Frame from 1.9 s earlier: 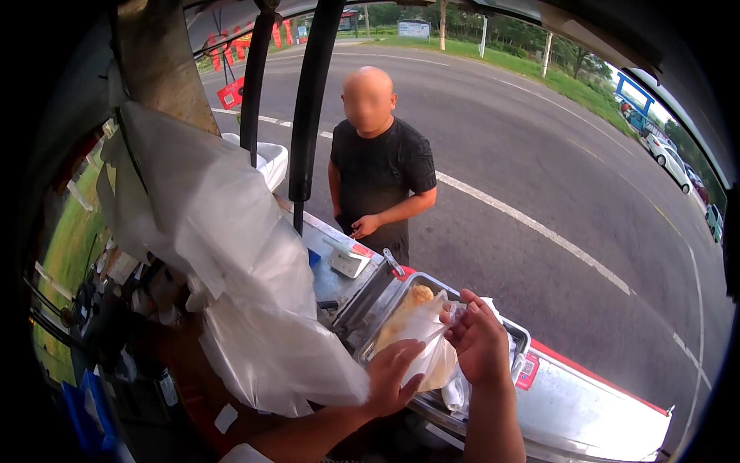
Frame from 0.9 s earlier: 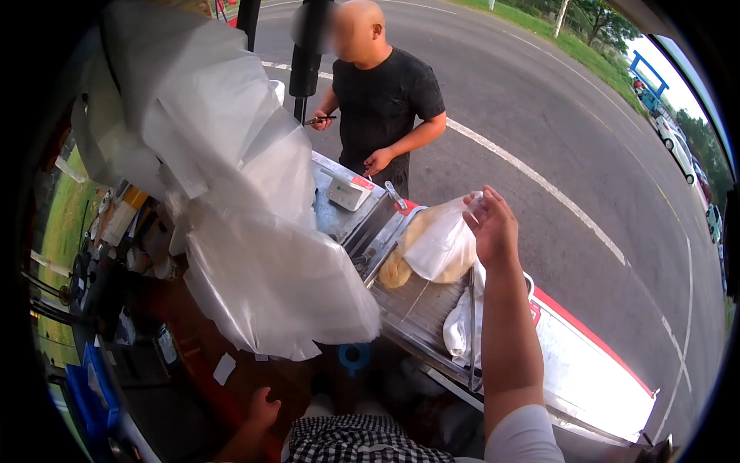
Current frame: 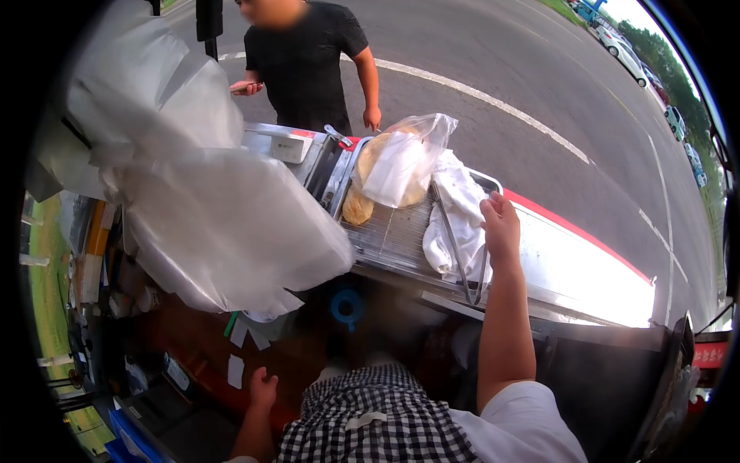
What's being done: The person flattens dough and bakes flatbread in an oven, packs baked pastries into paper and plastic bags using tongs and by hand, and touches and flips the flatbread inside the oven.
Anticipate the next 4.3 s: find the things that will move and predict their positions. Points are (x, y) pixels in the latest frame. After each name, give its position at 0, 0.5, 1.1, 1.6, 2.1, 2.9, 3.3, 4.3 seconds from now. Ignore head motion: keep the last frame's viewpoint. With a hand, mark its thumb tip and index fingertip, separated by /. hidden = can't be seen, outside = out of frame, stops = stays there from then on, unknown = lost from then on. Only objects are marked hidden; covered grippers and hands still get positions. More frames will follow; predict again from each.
left hand: (275, 378)/(264, 369) (250, 369)/(243, 361) (248, 402)/(244, 399) (229, 366)/(229, 364) (224, 350)/(219, 346) (283, 394)/(283, 388) (292, 400)/(289, 396) outside
right hand: (484, 201)/(493, 194) (480, 282)/(487, 271) (363, 318)/(369, 302) (339, 359)/(347, 345) (324, 441)/(330, 434) outside outside outside

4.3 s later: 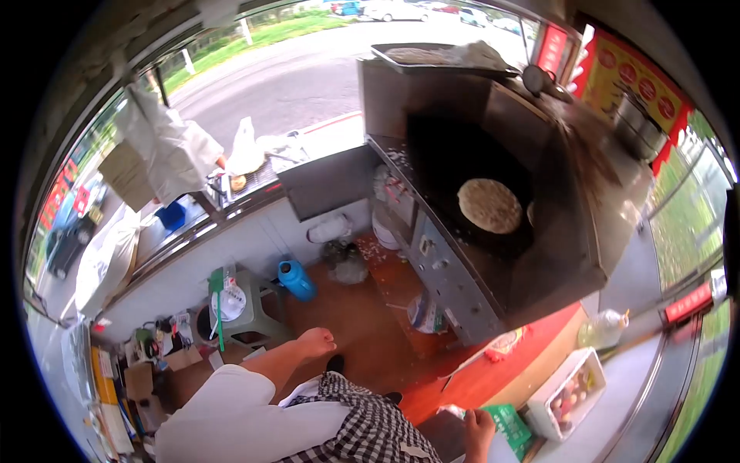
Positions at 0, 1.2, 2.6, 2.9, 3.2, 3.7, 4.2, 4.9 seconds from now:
left hand: (332, 346)/(327, 342) (288, 347)/(284, 348) (311, 350)/(305, 350) (298, 352)/(293, 353) (289, 351)/(284, 353) (270, 346)/(267, 347) (244, 339)/(241, 341) (256, 325)/(253, 328)
right hand: (470, 410)/(469, 412) (428, 384)/(430, 387) (445, 399)/(455, 393) (438, 388)/(442, 385) (421, 384)/(426, 379) (388, 371)/(391, 374) (347, 348)/(351, 353) (361, 289)/(363, 293)

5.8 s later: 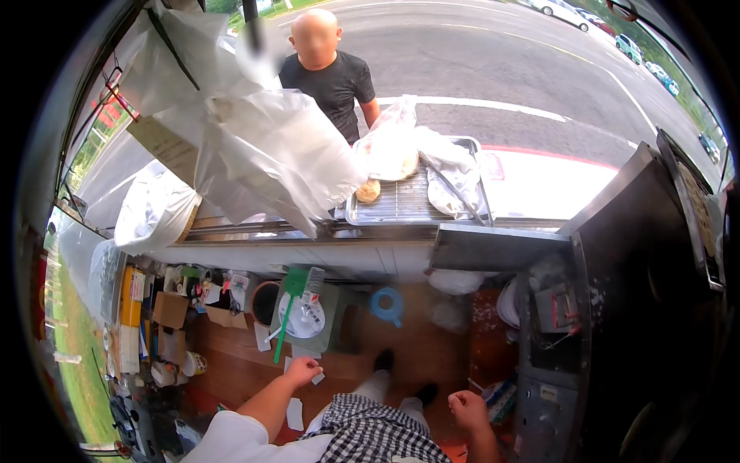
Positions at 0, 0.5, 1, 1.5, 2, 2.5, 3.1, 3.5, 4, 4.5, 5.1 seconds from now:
left hand: (321, 371)/(315, 368) (322, 382)/(317, 381) (330, 399)/(325, 399) (332, 407)/(326, 408) (336, 409)/(329, 409) (334, 386)/(329, 386) (323, 411)/(317, 413) (325, 425)/(321, 425) (317, 381)/(314, 383) (326, 397)/(323, 398) (341, 402)/(337, 402)
right hand: (451, 398)/(451, 399) (456, 398)/(457, 399) (465, 412)/(467, 412) (468, 416)/(469, 415) (474, 419)/(473, 418) (469, 408)/(469, 408) (461, 408)/(464, 408) (459, 413)/(462, 412) (451, 414)/(454, 412) (467, 424)/(469, 421) (482, 430)/(482, 429)

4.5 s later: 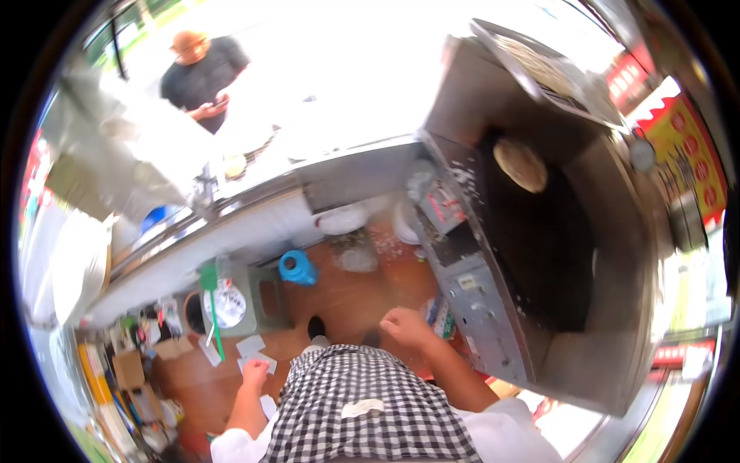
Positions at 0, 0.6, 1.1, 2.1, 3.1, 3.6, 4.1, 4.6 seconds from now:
pale round flatbread: (520, 164) (520, 164) (520, 164) (520, 164) (519, 191) (519, 192) (518, 192) (520, 198)
left hand: (269, 362)/(267, 365) (280, 359)/(277, 360) (268, 326)/(265, 327) (288, 297)/(285, 298) (292, 297)/(290, 299) (285, 298)/(282, 302) (289, 271)/(281, 268) (293, 211)/(264, 190)
right hand: (383, 324)/(386, 323) (403, 326)/(405, 328) (395, 310)/(398, 311) (530, 240)/(536, 230) (501, 205)/(509, 197) (503, 196)/(511, 190) (492, 186)/(500, 178) (510, 198)/(520, 189)

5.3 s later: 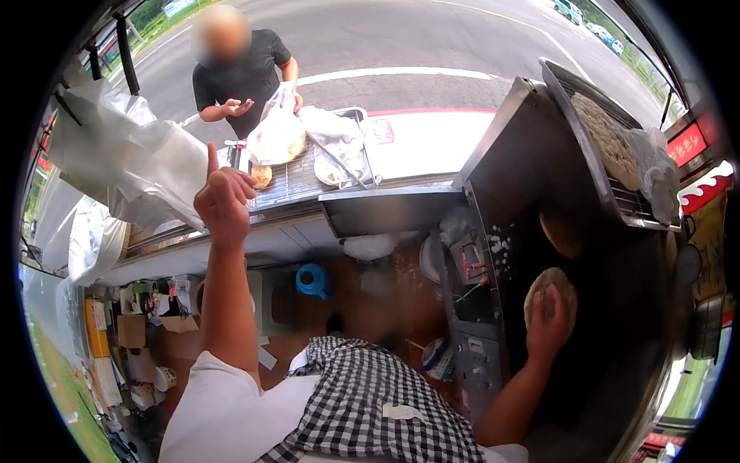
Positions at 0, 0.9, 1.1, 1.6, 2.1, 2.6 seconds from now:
golden-brown round flatbread: (560, 230) (560, 230) (559, 234) (535, 256) (564, 240) (620, 131)
pale round flatbread: (550, 304) (568, 335) stops
left hand: (219, 170)/(238, 199) (286, 318)/(284, 322) (291, 314)/(290, 318) (291, 329)/(289, 333) (297, 318)/(296, 321) (293, 328)/(290, 331)
right hand: (539, 296)/(550, 287) (549, 288)/(562, 281) (551, 262)/(563, 257) (515, 277)/(526, 273) (642, 257)/(636, 260) (673, 247)/(683, 243)

